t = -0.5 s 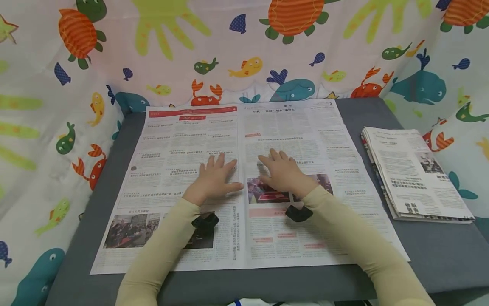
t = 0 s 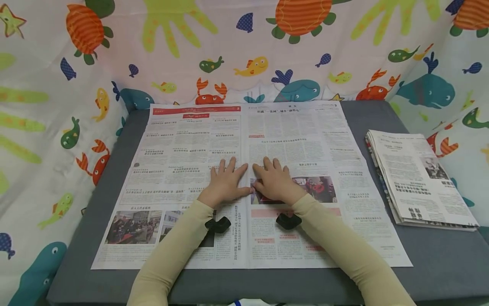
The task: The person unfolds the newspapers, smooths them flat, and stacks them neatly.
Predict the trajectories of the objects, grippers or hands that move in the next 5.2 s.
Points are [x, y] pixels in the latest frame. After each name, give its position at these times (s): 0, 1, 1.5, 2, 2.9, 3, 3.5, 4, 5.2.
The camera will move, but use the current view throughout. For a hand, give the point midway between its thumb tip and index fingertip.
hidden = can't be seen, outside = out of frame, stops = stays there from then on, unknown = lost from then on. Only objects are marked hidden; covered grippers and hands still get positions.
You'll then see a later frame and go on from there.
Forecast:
left hand: [252, 176] [190, 169] unknown
right hand: [255, 174] [311, 168] [315, 169] [346, 161] [388, 180] [388, 179] [389, 173] [381, 171] unknown

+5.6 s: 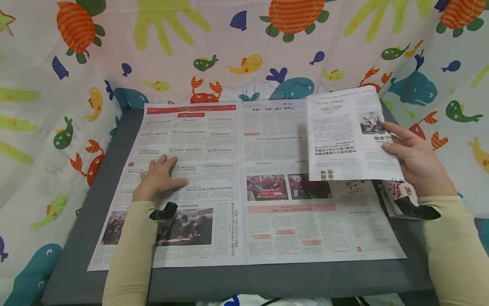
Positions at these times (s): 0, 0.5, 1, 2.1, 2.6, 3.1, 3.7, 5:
newspaper with flower photos: [351, 136] [248, 134] [236, 159] [238, 160] [238, 159] [238, 160] [237, 159] [266, 158]
left hand: [184, 168] [185, 168] [185, 168] [208, 172] stops
right hand: [379, 132] [277, 131] [259, 156] [218, 178] [215, 187] [218, 178] [223, 166] [318, 155]

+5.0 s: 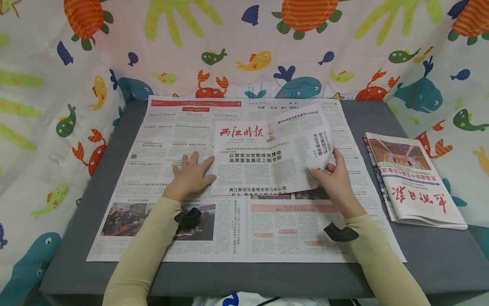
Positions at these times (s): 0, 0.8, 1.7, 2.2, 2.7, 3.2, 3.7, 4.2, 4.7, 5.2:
newspaper with flower photos: [271, 156] [271, 157] [271, 160] [262, 159] [261, 157] stops
right hand: [323, 156] [326, 162] [290, 178] [283, 155] [266, 143] [265, 143] [265, 143] [264, 143] [227, 174] [215, 189]

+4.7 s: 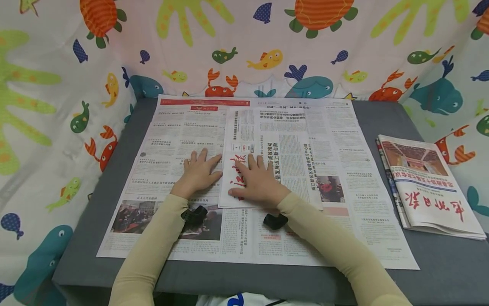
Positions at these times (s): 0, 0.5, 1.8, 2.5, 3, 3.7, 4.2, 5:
newspaper with flower photos: [268, 156] [268, 156] [270, 157] [268, 157] [300, 152] [287, 152] [280, 153] [280, 153]
right hand: [235, 174] [222, 189] [228, 182] [282, 138] [357, 125] [375, 158] [359, 173] [336, 162]

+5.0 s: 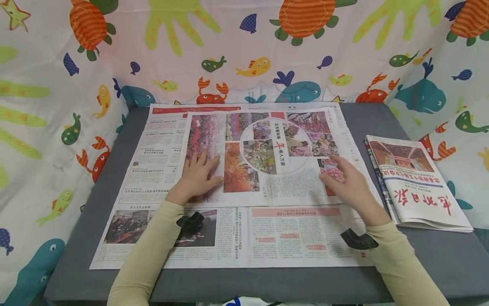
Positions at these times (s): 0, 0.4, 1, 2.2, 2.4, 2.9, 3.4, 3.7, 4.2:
newspaper with flower photos: [271, 156] [271, 157] [271, 156] [260, 177] [264, 180] [262, 177] stops
right hand: [325, 163] [285, 177] unknown

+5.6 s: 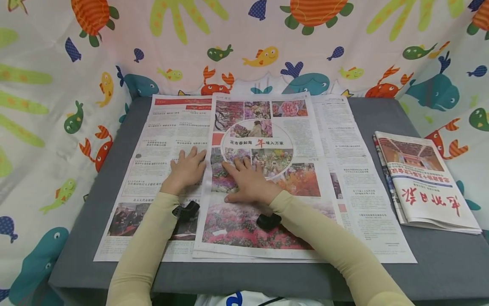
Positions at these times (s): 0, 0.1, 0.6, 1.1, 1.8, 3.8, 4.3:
left hand: [208, 155] [208, 156] [211, 158] [210, 158] [214, 160] [154, 159] [151, 159]
right hand: [226, 179] [226, 179] [230, 175] [237, 171] [243, 165] unknown

